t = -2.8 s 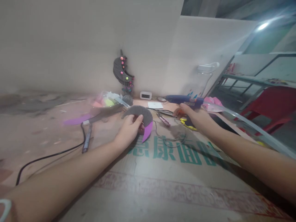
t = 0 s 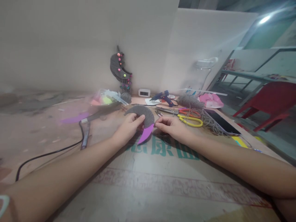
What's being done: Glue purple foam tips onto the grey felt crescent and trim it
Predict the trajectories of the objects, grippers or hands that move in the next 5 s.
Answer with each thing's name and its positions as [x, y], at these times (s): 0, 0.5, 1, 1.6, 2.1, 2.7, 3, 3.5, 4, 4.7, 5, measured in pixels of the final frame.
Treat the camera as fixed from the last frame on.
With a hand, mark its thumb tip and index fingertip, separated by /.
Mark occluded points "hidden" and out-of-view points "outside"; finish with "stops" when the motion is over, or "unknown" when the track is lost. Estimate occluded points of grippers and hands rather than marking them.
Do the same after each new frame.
small pink thread snips: [160, 115] [160, 115] [160, 115] [160, 112] [162, 123] [161, 124] [162, 124] [162, 124] [162, 123] [162, 123] [166, 116]
right hand: [154, 124]/[155, 129] [154, 126]/[151, 125] [162, 113]/[160, 114] [167, 117]/[160, 113] [163, 125]/[162, 125] [162, 126]/[161, 126] [162, 126]/[161, 125] [162, 125]/[162, 125] [162, 124]/[162, 124] [162, 125]/[162, 125] [166, 118]/[166, 121]

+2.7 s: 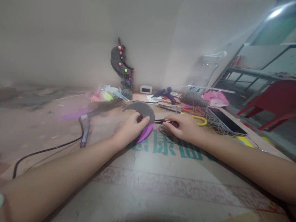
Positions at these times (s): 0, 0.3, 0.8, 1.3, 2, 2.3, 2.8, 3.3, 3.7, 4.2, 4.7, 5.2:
grey crescent with purple tip: [146, 110] [146, 110] [146, 110] [146, 110] [144, 112] [143, 111] [145, 111] [150, 115] [153, 117] [148, 112] [139, 108] [139, 108]
small pink thread snips: [165, 122] [165, 122] [165, 122] [166, 121] [165, 121] [170, 114] [166, 115] stops
grey yarn strand: [160, 129] [160, 129] [160, 129] [160, 129] [160, 129] [160, 129] [160, 129] [158, 130] [158, 131] [157, 132] [161, 126] [174, 128]
left hand: [149, 117]/[143, 124] [150, 117]/[144, 124] [149, 117]/[143, 123] [149, 116]/[143, 122] [152, 122]/[151, 123] [151, 122]/[148, 122] [151, 115]/[143, 126] [155, 119]/[151, 124] [156, 118]/[156, 120] [147, 112]/[147, 118] [139, 107]/[140, 111] [138, 107]/[140, 111]
right hand: [164, 124]/[163, 124] [164, 124]/[164, 123] [164, 123]/[164, 123] [165, 122]/[164, 122] [164, 122]/[164, 123] [169, 115]/[169, 119] [164, 118]/[160, 109] [157, 131]/[160, 134] [164, 124]/[167, 127] [159, 135]/[161, 134] [178, 129]/[167, 128] [189, 131]/[181, 126]

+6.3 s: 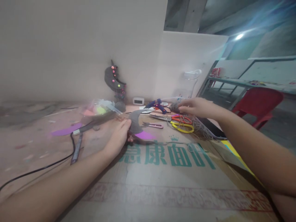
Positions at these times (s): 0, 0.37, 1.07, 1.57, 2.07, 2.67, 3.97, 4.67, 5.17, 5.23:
blue hot glue gun: [156, 104] [156, 104] [157, 99] [171, 114] [167, 122] [162, 133] hidden hidden hidden [164, 129]
right hand: [180, 109]/[179, 110] [167, 111]/[166, 108] [158, 105]/[160, 104] [164, 118]/[162, 118] unknown

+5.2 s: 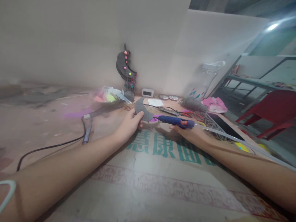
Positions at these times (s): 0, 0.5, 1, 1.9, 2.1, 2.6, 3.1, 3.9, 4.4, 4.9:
grey crescent with purple tip: [144, 112] [145, 113] [145, 113] [146, 113] [146, 113] [146, 113] [145, 109] [142, 108] [142, 109] [153, 122]
blue hot glue gun: [178, 122] [178, 121] [179, 115] [165, 97] stops
grey yarn strand: hidden hidden hidden hidden hidden hidden [163, 121] [150, 125] [153, 130] [154, 134]
left hand: [145, 113]/[143, 116] [145, 113]/[144, 116] [145, 113]/[144, 116] [147, 113]/[144, 117] [147, 113]/[144, 117] [148, 113]/[145, 117] [149, 112]/[145, 114] [145, 110]/[143, 113] [147, 111]/[140, 109] [150, 119]/[151, 117]
right hand: [169, 126]/[173, 127] [170, 124]/[175, 125] [172, 117]/[177, 124] [163, 100]/[166, 101] [163, 101]/[165, 102] [166, 103]/[169, 101] [166, 121]/[163, 121] [162, 130]/[161, 127] [153, 134]/[147, 130] [154, 138]/[153, 144]

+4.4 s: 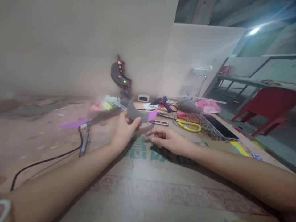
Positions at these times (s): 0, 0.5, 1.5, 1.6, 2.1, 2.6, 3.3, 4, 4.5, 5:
grey crescent with purple tip: [137, 115] [150, 127] [146, 123] [146, 122] [148, 125] [149, 127] [147, 123] [147, 121] [147, 118] [147, 121]
grey yarn strand: [149, 136] [150, 139] [159, 129] [158, 128] [159, 129] [159, 128] [158, 127] [160, 125] stops
left hand: [142, 117]/[136, 116] [146, 125]/[147, 122] [144, 124]/[146, 121] [144, 124]/[146, 120] [144, 126]/[147, 123] [146, 128]/[149, 124] [145, 123]/[146, 119] [151, 131]/[150, 123] [150, 126]/[152, 122] [142, 118]/[142, 122]
right hand: [149, 139]/[144, 136] [151, 143]/[150, 149] [162, 129]/[162, 132] [161, 130]/[162, 132] [161, 128]/[162, 131] [162, 127]/[162, 129] [159, 129]/[161, 134] [161, 126]/[164, 131] [161, 125]/[164, 131] [161, 124]/[164, 130]

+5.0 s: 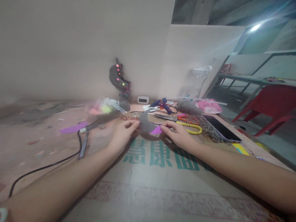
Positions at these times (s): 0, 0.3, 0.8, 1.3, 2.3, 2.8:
grey yarn strand: [159, 126] [159, 126] [158, 126] [157, 134] stops
left hand: [141, 122]/[141, 125] [146, 125]/[142, 120] [146, 124]/[144, 130] [146, 125]/[144, 132] [145, 125]/[146, 129] [145, 125]/[143, 125]
right hand: [161, 127]/[163, 133] [161, 127]/[163, 132] [163, 127]/[158, 126] [157, 134]/[157, 135] [157, 133]/[159, 137] [156, 135]/[158, 139]

